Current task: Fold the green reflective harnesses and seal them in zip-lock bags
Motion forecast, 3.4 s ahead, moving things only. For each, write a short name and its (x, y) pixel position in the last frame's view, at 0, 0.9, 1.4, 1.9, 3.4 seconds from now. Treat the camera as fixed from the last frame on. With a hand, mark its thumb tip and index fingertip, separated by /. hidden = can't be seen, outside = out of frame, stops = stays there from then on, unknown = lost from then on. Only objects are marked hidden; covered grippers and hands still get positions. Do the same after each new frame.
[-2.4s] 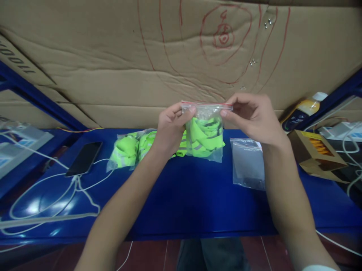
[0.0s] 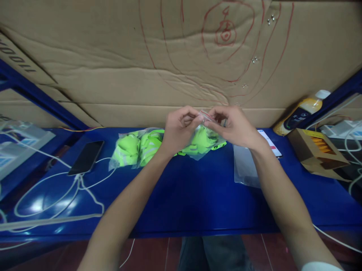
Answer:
left hand: (210, 119)/(204, 120) (209, 116)/(206, 119) (205, 114)/(204, 118) (207, 115)/(205, 118) (199, 112)/(197, 115)
right hand: (200, 123)/(209, 127) (196, 123)/(207, 126) (196, 120)/(203, 124) (197, 119)/(206, 125) (209, 116)/(211, 121)

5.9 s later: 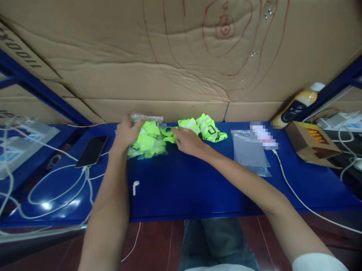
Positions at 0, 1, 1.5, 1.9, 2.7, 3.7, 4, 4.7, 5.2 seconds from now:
zip-lock bag with green harness inside: (146, 135) (150, 126) stops
green reflective harness with black buckle: (169, 135) (210, 91) (209, 108) (213, 114) (216, 111) (178, 91) (191, 98) (225, 111) (190, 103)
left hand: (147, 122)/(138, 118) (206, 100)/(193, 95) (200, 101)/(201, 108) (208, 105)/(210, 74) (213, 112)/(212, 106) (146, 68)/(158, 77) (165, 86)/(155, 87) unknown
right hand: (178, 137)/(172, 133) (224, 80)/(223, 82) (207, 98)/(211, 89) (214, 89)/(220, 91) (220, 74)/(219, 82) (207, 99)/(220, 106) (236, 58)/(229, 82) (266, 55)/(266, 67) (220, 80)/(228, 80)

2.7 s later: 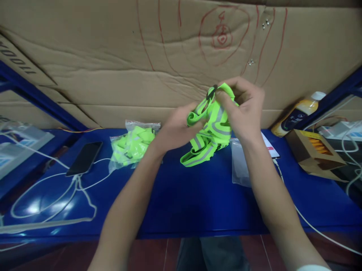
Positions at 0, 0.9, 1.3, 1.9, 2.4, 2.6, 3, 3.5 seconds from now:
green reflective harness with black buckle: (210, 124) (171, 101) (186, 108) (221, 122) (183, 115) (187, 134) (208, 109) hidden
left hand: (209, 123)/(207, 116) (139, 77)/(152, 85) (161, 94)/(150, 95) unknown
right hand: (215, 86)/(214, 93) (203, 109)/(216, 116) (232, 69)/(225, 92) (264, 66)/(264, 77) (216, 90)/(224, 90) (192, 107)/(203, 107) (239, 74)/(232, 83) unknown

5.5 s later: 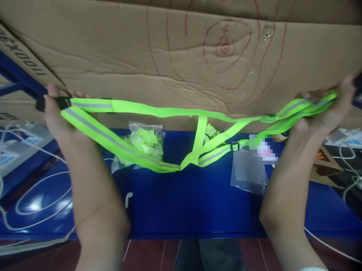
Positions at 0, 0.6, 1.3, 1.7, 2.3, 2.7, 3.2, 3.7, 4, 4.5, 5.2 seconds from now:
green reflective harness with black buckle: (199, 135) (205, 129) (193, 142) (203, 142) (202, 143) (201, 142) (199, 142) (199, 137) (193, 135) (193, 134) (195, 129)
left hand: (45, 89)/(56, 94) (49, 98)/(72, 113) (142, 82)/(150, 80) (206, 120)/(203, 113) (211, 123)/(207, 122) (208, 120)/(205, 118) (207, 118)/(207, 118) (195, 97)/(199, 122) (199, 112)/(196, 118) (198, 114)/(192, 117) (197, 125)/(195, 111)

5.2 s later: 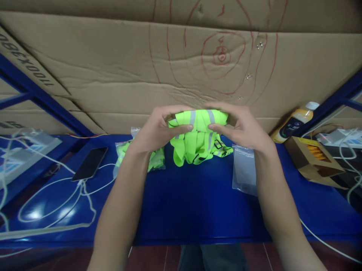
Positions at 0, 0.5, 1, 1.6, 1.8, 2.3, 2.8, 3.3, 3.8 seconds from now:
green reflective harness with black buckle: (196, 132) (197, 126) (196, 130) (201, 116) (203, 123) (206, 125) (199, 130) (204, 130) (195, 127)
left hand: (197, 129)/(195, 116) (188, 101)/(194, 107) (201, 128)/(199, 100) unknown
right hand: (207, 128)/(204, 110) (215, 118)/(201, 113) (203, 125)/(205, 111) (209, 117)/(210, 110) (212, 117)/(212, 114) (207, 128)/(210, 104) (213, 125)/(192, 111) (210, 137)/(208, 125) (208, 125)/(193, 119)

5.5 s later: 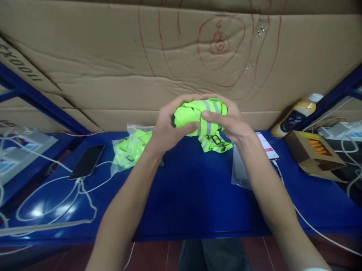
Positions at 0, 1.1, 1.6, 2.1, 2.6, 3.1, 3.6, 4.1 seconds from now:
green reflective harness with black buckle: (200, 117) (205, 107) (253, 76) (250, 75) (237, 78) (230, 81) (206, 100) (202, 103)
empty clear zip-lock bag: (239, 167) (239, 167) (251, 163) (210, 157) (194, 167) (195, 151) (186, 133) (175, 128)
left hand: (205, 124)/(203, 101) (174, 99)/(196, 96) (255, 176)/(237, 166) (193, 159)/(197, 154) (216, 174)/(206, 165) (194, 148)/(197, 149) (189, 122)/(192, 128) (189, 123)/(188, 131)
right hand: (198, 114)/(198, 101) (209, 114)/(209, 102) (254, 83)/(259, 75) (251, 83)/(257, 71) (236, 87)/(242, 73) (232, 92)/(239, 77) (212, 106)/(207, 100) (206, 110)/(205, 97)

